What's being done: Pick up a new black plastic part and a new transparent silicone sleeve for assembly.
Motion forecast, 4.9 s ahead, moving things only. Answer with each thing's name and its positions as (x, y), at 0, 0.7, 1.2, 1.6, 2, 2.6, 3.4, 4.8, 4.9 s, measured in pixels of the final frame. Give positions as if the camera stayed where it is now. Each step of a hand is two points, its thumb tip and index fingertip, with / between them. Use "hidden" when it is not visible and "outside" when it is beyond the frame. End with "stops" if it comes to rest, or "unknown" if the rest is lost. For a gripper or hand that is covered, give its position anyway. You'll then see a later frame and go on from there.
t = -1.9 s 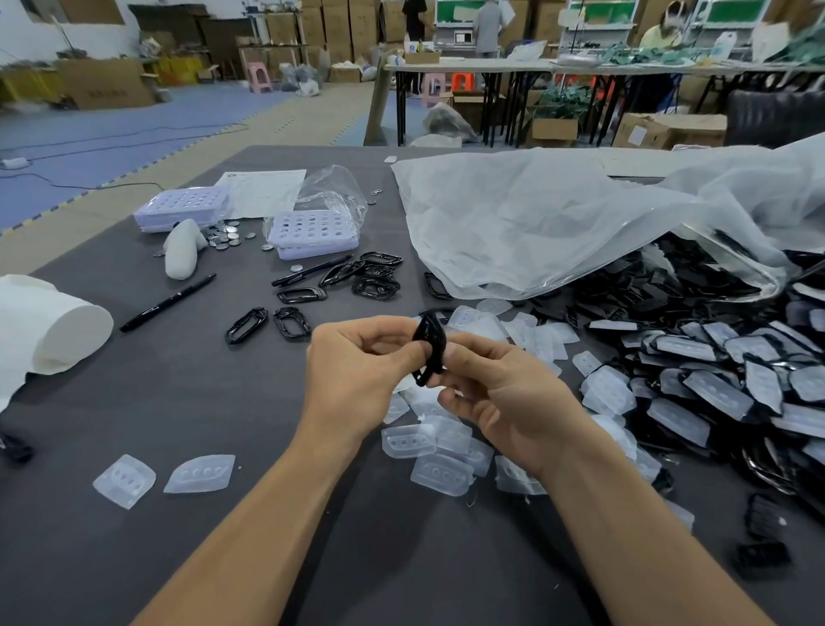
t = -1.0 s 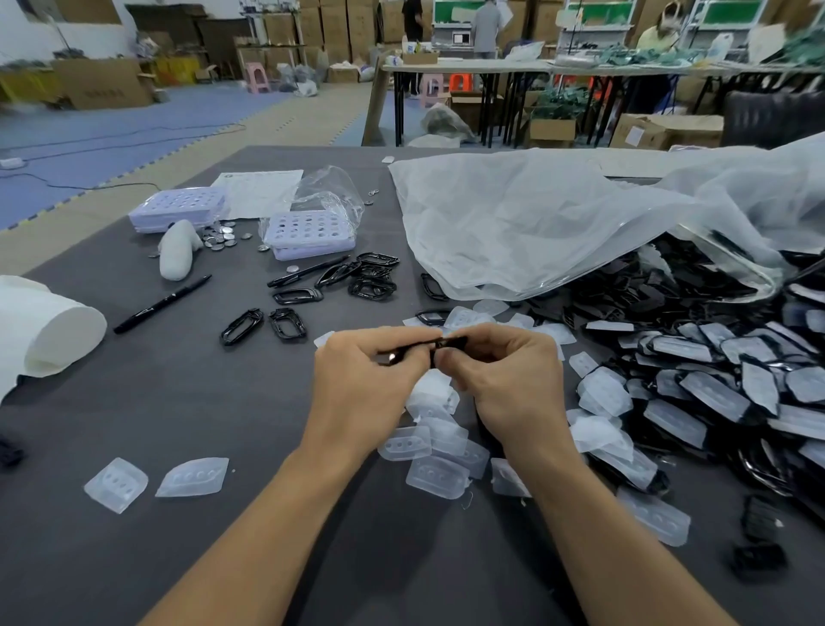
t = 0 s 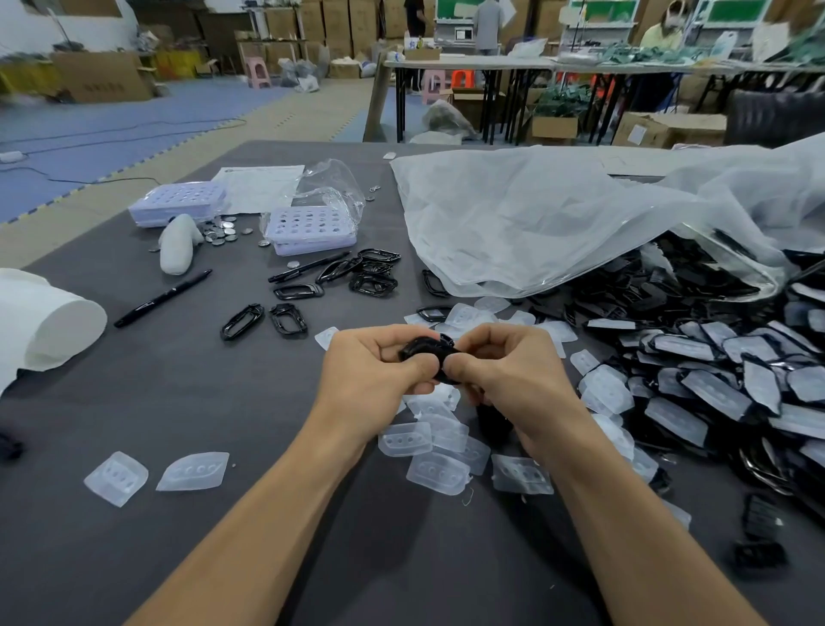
black plastic key shell with rim: (429, 352) (426, 358) (440, 340) (402, 355) (424, 340) (437, 340) (403, 343) (416, 369) (417, 369)
left hand: (433, 364)/(447, 340) (423, 352)/(434, 342) (413, 321)/(421, 345) (395, 341)/(390, 323) (415, 337)/(409, 317) (418, 335)/(418, 329) (387, 341)/(411, 327) (415, 368)/(433, 348) (414, 370)/(435, 349)
right hand: (444, 367)/(452, 365) (433, 368)/(442, 369) (457, 346)/(457, 351) (418, 361)/(424, 336) (424, 364)/(419, 364) (441, 359)/(444, 368) (419, 399)/(433, 388) (450, 348)/(451, 343) (454, 344)/(455, 339)

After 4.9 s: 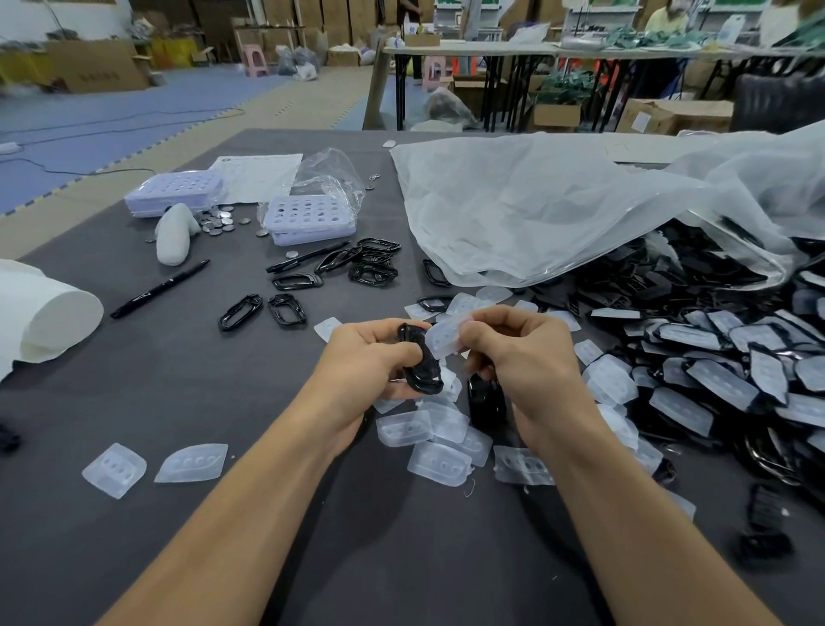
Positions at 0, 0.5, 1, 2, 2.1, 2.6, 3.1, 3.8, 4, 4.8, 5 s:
black plastic key shell with rim: (419, 359) (420, 356) (419, 341) (426, 348) (430, 348) (443, 344) stops
transparent silicone sleeve: (446, 336) (444, 331) (429, 328) (450, 333) (449, 330) (463, 317) (487, 309) (480, 309) (467, 314) (435, 339) (437, 339)
left hand: (416, 360)/(437, 339) (412, 354)/(424, 334) (430, 327)/(419, 317) (392, 304)/(438, 323) (395, 305)/(440, 324) (402, 309)/(422, 332) (411, 321)/(433, 309) (422, 398)/(448, 317) (426, 393)/(449, 316) (445, 381)/(456, 314) (443, 380)/(454, 313)
right hand: (457, 333)/(458, 329) (449, 335)/(453, 319) (432, 329)/(436, 336) (454, 336)/(460, 313) (456, 334)/(460, 310) (470, 308)/(478, 312) (488, 307)/(496, 309) (488, 306)/(497, 307) (473, 306)/(485, 313) (443, 320)/(450, 338) (445, 320)/(453, 337)

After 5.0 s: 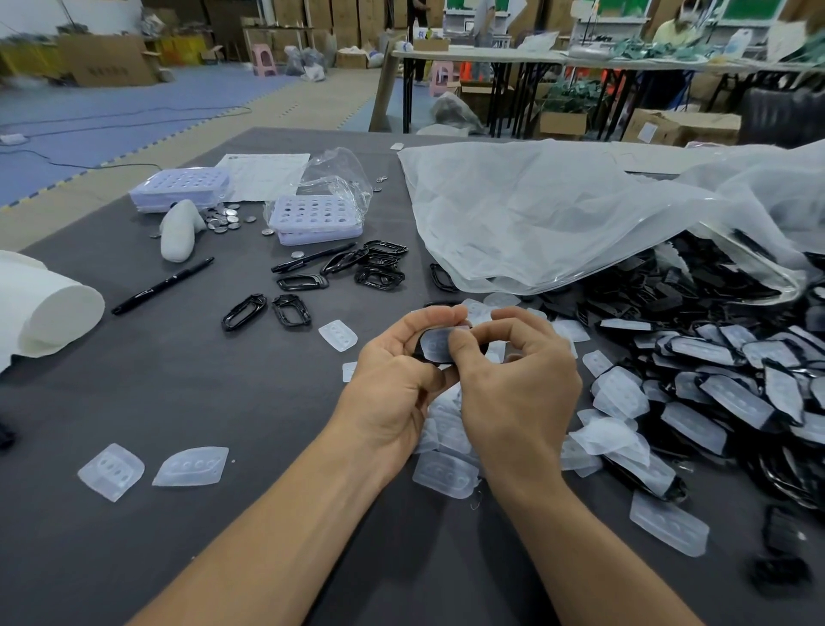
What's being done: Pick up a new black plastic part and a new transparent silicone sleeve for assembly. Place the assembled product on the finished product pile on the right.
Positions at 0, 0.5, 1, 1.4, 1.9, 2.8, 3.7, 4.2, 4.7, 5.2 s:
black plastic key shell with rim: (447, 346) (449, 343) (465, 342) (456, 345) (451, 351) (450, 356) (462, 358) (689, 335) hidden hidden
transparent silicone sleeve: (445, 346) (445, 342) (460, 342) (453, 345) (451, 351) (448, 356) (460, 358) (686, 327) hidden hidden
left hand: (450, 388)/(463, 320) (447, 375)/(461, 320) (442, 354)/(448, 332) (425, 349)/(437, 342) (431, 345)/(443, 342) (426, 336)/(442, 353) (446, 341)/(455, 351) (445, 379)/(452, 353) (453, 378)/(454, 360) (456, 366)/(453, 362)
right hand: (453, 327)/(462, 345) (450, 328)/(467, 327) (467, 333)/(484, 326) (466, 343)/(467, 330) (460, 334)/(460, 342) (463, 351)/(448, 345) (461, 374)/(449, 335) (678, 348)/(683, 327) (604, 335)/(575, 314) (548, 304)/(531, 284)

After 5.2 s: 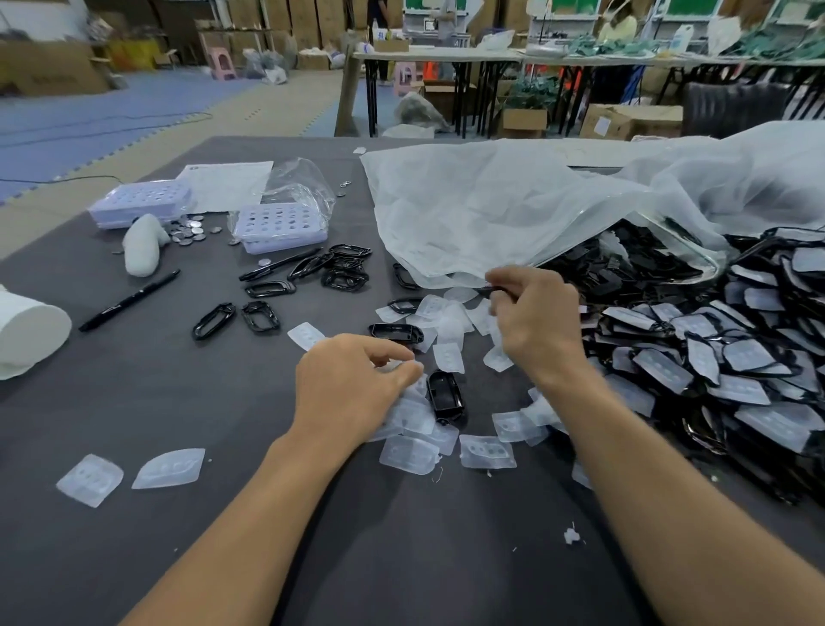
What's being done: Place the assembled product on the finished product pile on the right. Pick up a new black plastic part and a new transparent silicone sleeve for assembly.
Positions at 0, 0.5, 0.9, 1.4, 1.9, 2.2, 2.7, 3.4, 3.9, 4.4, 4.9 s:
black plastic oval frame: (260, 316) (280, 326) (380, 311) (397, 327) (405, 333) (406, 333) (406, 314) (391, 307) (398, 301) (410, 305) (397, 310)
black plastic button panel: (496, 290) (407, 336) (414, 324) (404, 331) (408, 336) (410, 335) (401, 335) (397, 316) (402, 308) (415, 310) (403, 313)
left hand: (417, 357)/(414, 354) (292, 333)/(290, 311) (344, 319)/(343, 306) (361, 329)/(370, 317) (373, 328)/(382, 319) (382, 326)/(385, 311) (379, 327)/(380, 309) (390, 335)/(385, 328) (387, 330)/(383, 319) (405, 339)/(409, 327) (398, 340)/(399, 335)
right hand: (499, 295)/(484, 278) (404, 325)/(399, 336) (435, 324)/(424, 322) (431, 329)/(400, 327) (426, 328)/(397, 338) (427, 323)/(400, 335) (435, 308)/(410, 327) (413, 335)/(398, 319) (403, 336)/(398, 326) (421, 320)/(411, 319) (412, 324)/(403, 324)

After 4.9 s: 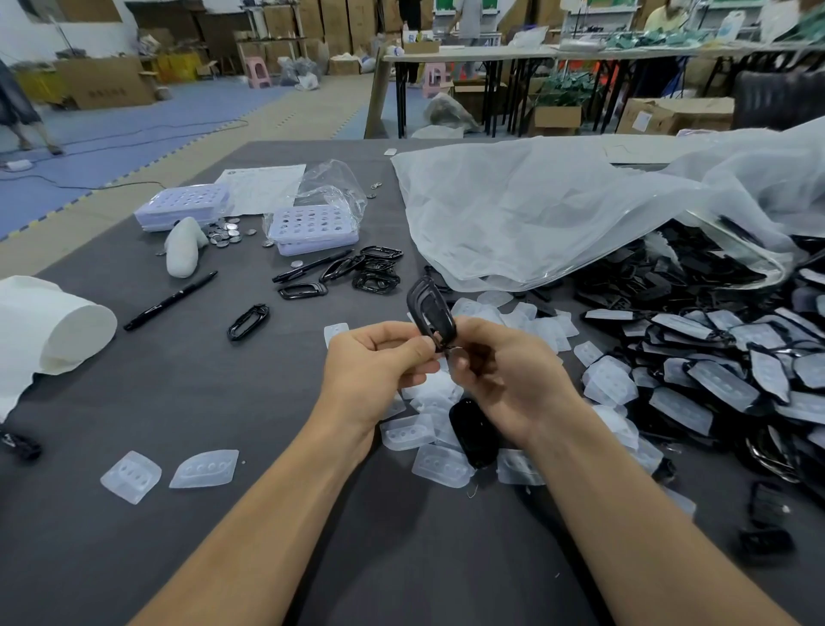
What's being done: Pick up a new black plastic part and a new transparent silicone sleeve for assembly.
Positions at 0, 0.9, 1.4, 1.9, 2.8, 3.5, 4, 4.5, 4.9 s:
black plastic oval frame: (431, 315) (416, 329) (421, 337) (425, 343) (384, 328) (405, 332) (409, 334) (410, 343) (418, 345)
black plastic button panel: (436, 318) (419, 330) (423, 339) (426, 343) (386, 329) (408, 332) (410, 334) (411, 343) (419, 345)
transparent silicone sleeve: hidden hidden hidden hidden (482, 375) (462, 313) (443, 325) (462, 324) (463, 315)
left hand: (430, 345)/(432, 340) (413, 345)/(421, 321) (420, 353)/(426, 330) (423, 351)/(442, 338) (390, 335)/(390, 323) (413, 337)/(414, 318) (412, 345)/(425, 321) (388, 310)/(426, 326) (373, 302)/(431, 328)
right hand: (445, 329)/(436, 329) (429, 340)/(430, 303) (442, 349)/(434, 339) (443, 351)/(435, 345) (474, 364)/(483, 365) (460, 321)/(475, 307) (445, 327)/(445, 329) (456, 326)/(458, 303) (460, 325)/(474, 313)

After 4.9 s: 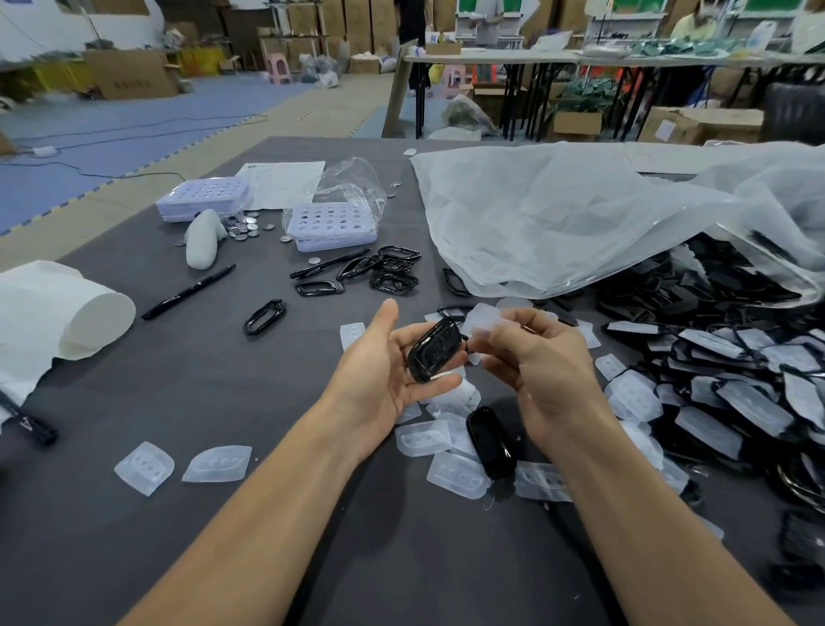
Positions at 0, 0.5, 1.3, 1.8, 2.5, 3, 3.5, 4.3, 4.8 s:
black plastic oval frame: (434, 350) (423, 340) (440, 335) (448, 341) (450, 339) (451, 343) (452, 344) (455, 350) (453, 354)
black plastic button panel: (436, 350) (424, 340) (441, 335) (448, 341) (450, 339) (451, 343) (452, 344) (455, 350) (453, 354)
transparent silicone sleeve: (483, 321) (476, 321) (448, 327) (448, 332) (457, 329) (447, 334) (449, 336) (453, 348) (451, 354)
left hand: (391, 304)/(448, 333) (420, 348)/(437, 320) (435, 338)/(460, 316) (441, 344)/(440, 301) (447, 341)/(431, 326) (456, 348)/(446, 327) (452, 346)/(444, 332) (438, 347)/(441, 345) (432, 349)/(445, 343)
right hand: (479, 332)/(495, 320) (468, 334)/(486, 335) (438, 338)/(440, 357) (446, 345)/(448, 351) (464, 328)/(474, 333) (461, 337)/(462, 344) (462, 334)/(464, 348) (464, 342)/(467, 338) (462, 344)/(459, 346)

